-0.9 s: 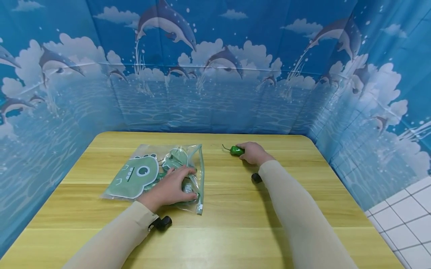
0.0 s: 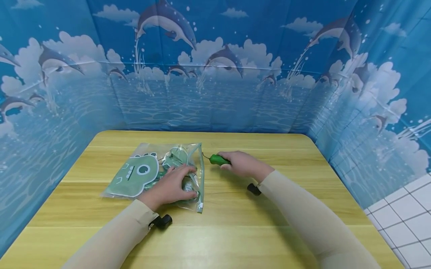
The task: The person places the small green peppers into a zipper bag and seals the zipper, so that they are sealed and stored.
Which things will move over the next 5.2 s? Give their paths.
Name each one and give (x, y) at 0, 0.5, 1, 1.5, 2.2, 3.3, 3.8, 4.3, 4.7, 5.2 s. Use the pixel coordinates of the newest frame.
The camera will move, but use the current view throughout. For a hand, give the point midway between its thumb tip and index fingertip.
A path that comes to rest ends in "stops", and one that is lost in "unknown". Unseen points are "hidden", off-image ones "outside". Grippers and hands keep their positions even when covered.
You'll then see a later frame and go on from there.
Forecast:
small green pepper: (221, 160) (217, 171) (209, 175) (206, 173) (205, 173) (203, 174) (203, 173) (201, 171) stops
right hand: (225, 161) (221, 172) (216, 173) (211, 173) (212, 173) (215, 172) (213, 172) (210, 169) (211, 171) (210, 174)

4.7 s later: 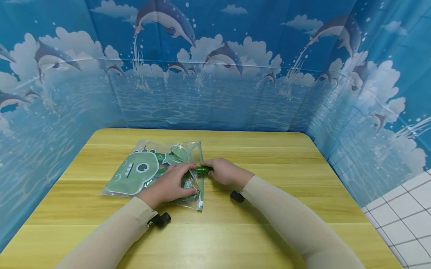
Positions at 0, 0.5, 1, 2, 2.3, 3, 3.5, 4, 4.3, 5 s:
right hand: (210, 169) (209, 172) (208, 172) (205, 173) (205, 172) (202, 173) (203, 173) (205, 173) (207, 172) (211, 170)

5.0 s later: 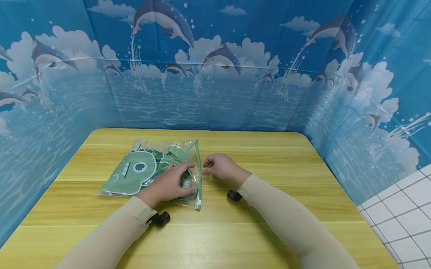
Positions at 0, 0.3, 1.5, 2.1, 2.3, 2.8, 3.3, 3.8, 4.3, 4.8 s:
left hand: (202, 178) (202, 177) (202, 175) (201, 177) (200, 180) (195, 195) (191, 205) (192, 203) (191, 201) (189, 194)
right hand: (209, 171) (211, 171) (213, 174) (213, 173) (212, 171) (209, 174) (206, 183) stops

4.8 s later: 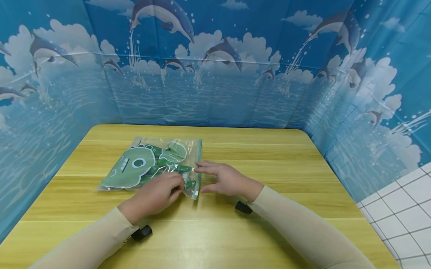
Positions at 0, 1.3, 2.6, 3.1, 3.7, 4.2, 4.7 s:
left hand: (189, 191) (186, 178) (192, 180) (191, 180) (189, 179) stops
right hand: (204, 181) (201, 178) (200, 176) (201, 176) (203, 173) stops

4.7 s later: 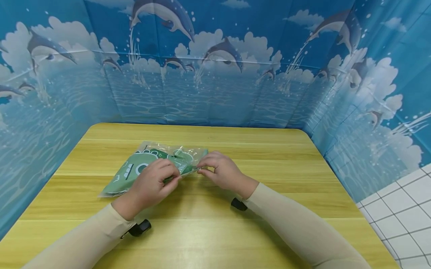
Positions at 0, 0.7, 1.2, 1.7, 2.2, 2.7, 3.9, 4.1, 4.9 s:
right hand: (204, 171) (207, 168) (209, 166) (210, 166) (212, 165) (214, 164) (219, 162) stops

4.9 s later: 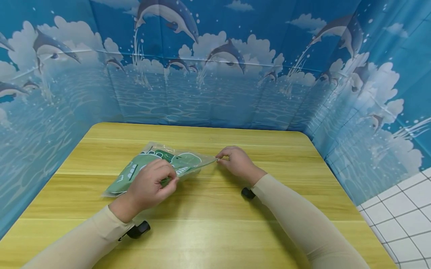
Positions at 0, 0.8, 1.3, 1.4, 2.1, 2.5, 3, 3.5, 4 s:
clear zipper bag with green cartoon print: (164, 164) (165, 163) (166, 163) (166, 163) (166, 165) (166, 167) (168, 170) (170, 171) hidden
left hand: (181, 180) (180, 179) (182, 180) (182, 180) (183, 183) (188, 188) (199, 195) (207, 201) unknown
right hand: (223, 161) (227, 157) (228, 156) (228, 155) (228, 154) (227, 151) (226, 146) (229, 144) unknown

